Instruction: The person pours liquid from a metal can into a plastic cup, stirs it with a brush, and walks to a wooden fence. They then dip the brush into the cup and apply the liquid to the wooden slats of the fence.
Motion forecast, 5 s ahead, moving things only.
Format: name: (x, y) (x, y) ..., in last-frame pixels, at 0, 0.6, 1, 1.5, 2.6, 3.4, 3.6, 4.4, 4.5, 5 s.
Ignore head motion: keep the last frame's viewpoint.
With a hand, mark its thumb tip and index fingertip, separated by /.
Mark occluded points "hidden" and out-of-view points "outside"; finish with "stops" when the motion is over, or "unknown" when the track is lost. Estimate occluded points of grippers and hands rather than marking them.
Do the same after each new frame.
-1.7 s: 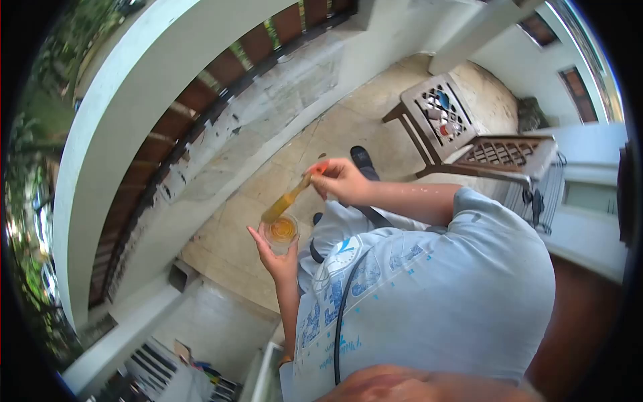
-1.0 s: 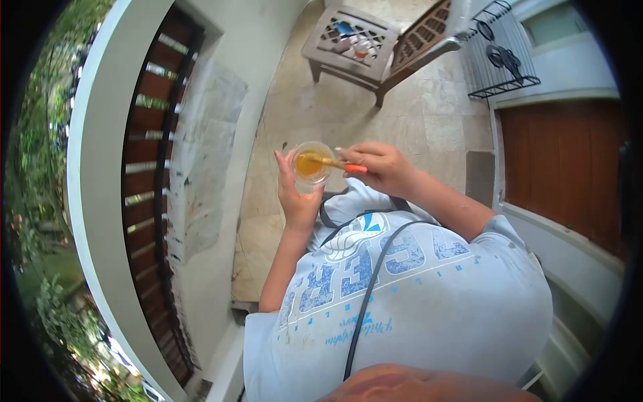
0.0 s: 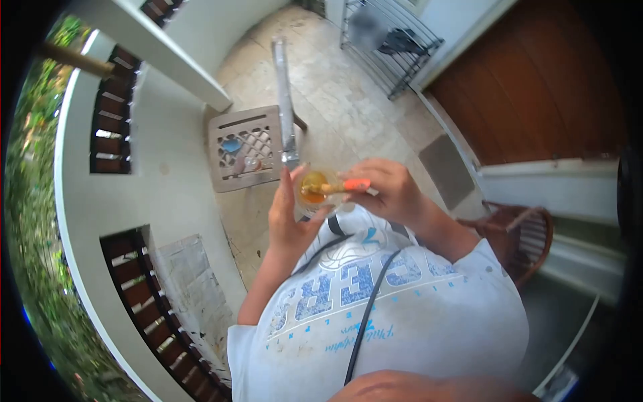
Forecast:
clear plastic cup: (314, 188) (397, 57) (407, 23) outside outside outside outside outside stops
wooden paintbrush with orange-tipped handle: (339, 187) (415, 54) (422, 11) outside outside outside outside outside stops
left hand: (329, 206)/(282, 163) (398, 81)/(389, 27) (411, 41)/(392, 0) (396, 13)/outside outside outside outside outside stops
right hand: (345, 197)/(342, 179) (419, 65)/(423, 48) (424, 18)/(419, 1) outside outside outside outside outside stops

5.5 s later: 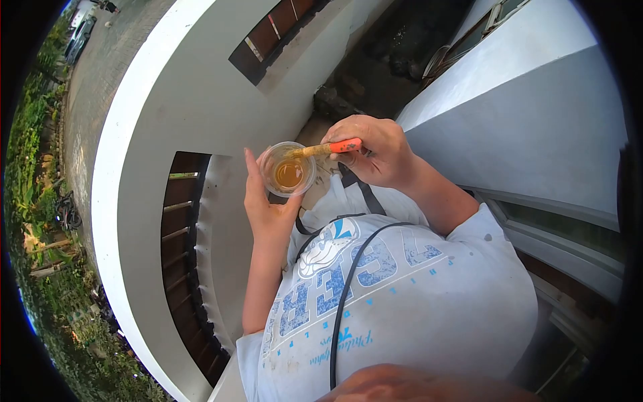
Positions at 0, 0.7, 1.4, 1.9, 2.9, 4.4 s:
clear plastic cup: (287, 169) (267, 99) (254, 122) (276, 122) (325, 167) (327, 165)
wooden paintbrush with orange-tipped handle: (323, 149) (309, 31) (289, 32) (295, 37) (289, 42) (297, 28)
left hand: (305, 185)/(243, 147) (283, 115)/(231, 84) (273, 128)/(219, 121) (293, 130)/(244, 115) (341, 169)/(296, 172) (342, 165)/(305, 170)
right hand: (331, 156)/(332, 142) (325, 24)/(329, 26) (292, 30)/(297, 36) (301, 37)/(306, 42) (298, 42)/(297, 36) (300, 30)/(295, 29)

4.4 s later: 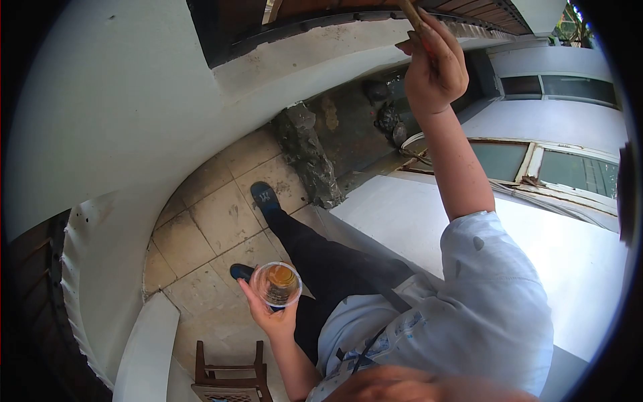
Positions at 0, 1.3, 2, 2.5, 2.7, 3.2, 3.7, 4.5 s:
clear plastic cup: (276, 283) (281, 271) (284, 265) (286, 265) (287, 265) (292, 265) (297, 264) (300, 264)
wooden paintbrush with orange-tipped handle: (417, 23) (365, 38) (399, 21) (405, 30) (375, 30) (444, 19) (373, 41) (328, 39)
left hand: (299, 291)/(236, 278) (300, 280)/(242, 261) (302, 275)/(246, 255) stops
right hand: (413, 31)/(415, 21) (373, 53)/(376, 45) (412, 37)/(414, 26) (411, 46)/(413, 36) (390, 51)/(389, 40) (446, 28)/(447, 16) (385, 68)/(391, 58) (347, 72)/(350, 61)

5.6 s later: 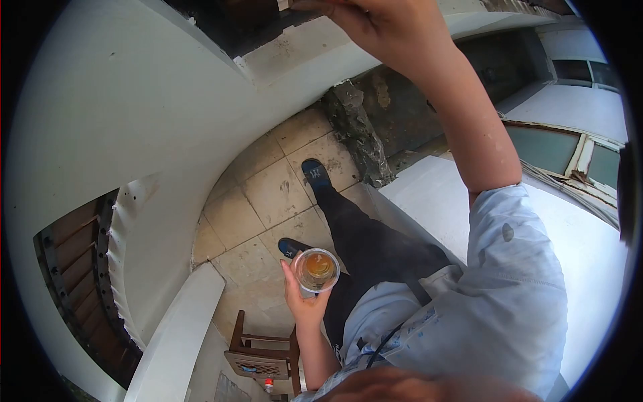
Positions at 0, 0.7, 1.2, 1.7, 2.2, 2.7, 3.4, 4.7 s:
clear plastic cup: (316, 269) (316, 268) (318, 263) (291, 307) (198, 297) (202, 273) (183, 287) (127, 267)
wooden paintbrush with orange-tipped handle: (304, 5) (305, 29) outside (306, 66) (221, 302) (210, 269) (199, 291) (72, 227)
left hand: (332, 279)/(280, 258) (330, 279)/(279, 256) (331, 275)/(281, 250) (311, 310)/(249, 305) (220, 288)/(173, 310) (222, 264)/(176, 285) (203, 277)/(158, 298) (144, 258)/(106, 277)
right hand: outside (330, 55)/(325, 41) (348, 1)/outside (341, 86)/(340, 73) (237, 315)/(223, 301) (223, 280)/(210, 264) (221, 308)/(199, 289) (81, 224)/(71, 232)

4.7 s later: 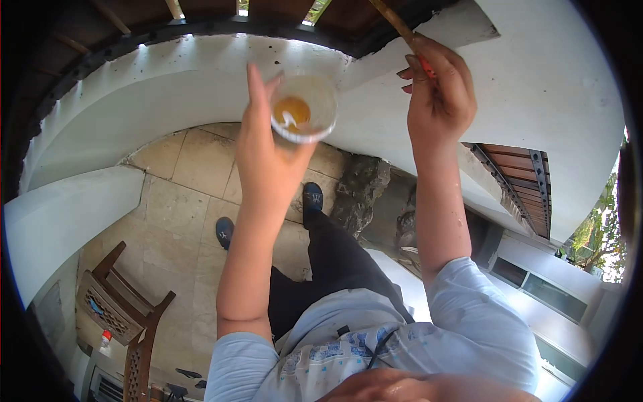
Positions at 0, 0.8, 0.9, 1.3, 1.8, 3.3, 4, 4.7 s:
clear plastic cup: (301, 109) (241, 342) (244, 355) (231, 395) (165, 399) (309, 354) outside (335, 303)
wooden paintbrush with orange-tipped handle: (404, 33) (346, 56) (367, 46) (423, 59) (353, 56) (333, 370) outside (342, 287)
left hand: (314, 129)/(249, 66) (267, 351)/(186, 329) (271, 363)/(184, 346) (262, 397)/(169, 394) outside/(113, 386) (315, 343)/(173, 342) (240, 393)/(226, 380) (219, 390)/(207, 376)
right hand: (414, 57)/(416, 41) (353, 76)/(353, 63) (369, 69)/(371, 53) (403, 82)/(416, 60) (349, 75)/(354, 56) (330, 400)/(253, 335) outside/(131, 367) (328, 327)/(323, 189)

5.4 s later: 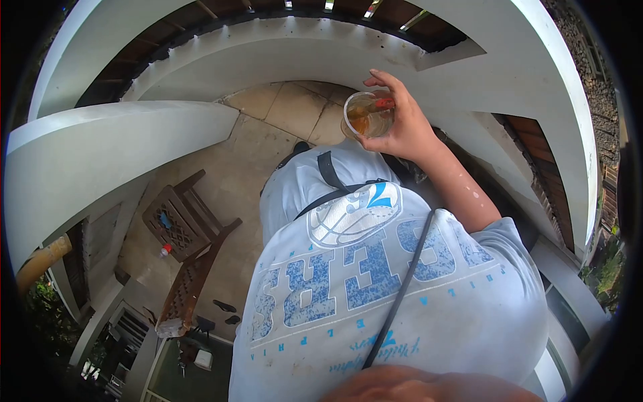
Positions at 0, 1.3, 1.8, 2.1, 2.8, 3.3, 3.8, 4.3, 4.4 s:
clear plastic cup: (368, 116) (284, 134) (337, 40) (346, 21) (349, 18) (347, 14) (329, 42) (298, 111) (296, 122)
wooden paintbrush with orange-tipped handle: (371, 108) (289, 138) (347, 41) (364, 26) (367, 13) (374, 13) (374, 9) (384, 21) (375, 25)
left hand: (261, 257)/(259, 247) (295, 152)/(280, 112) (342, 56)/(326, 23) (350, 33)/(333, 5) (353, 28)/(340, 10) (351, 26)/(336, 6) (337, 52)/(319, 33) (303, 119)/(290, 99) (301, 130)/(289, 110)
right hand: (363, 136)/(371, 71) (300, 154)/(294, 129) (360, 55)/(355, 40) (377, 35)/(376, 24) (382, 20)/(377, 13) (386, 23)/(381, 14) (391, 22)/(386, 14) (383, 42)/(378, 37) (377, 44)/(370, 38)

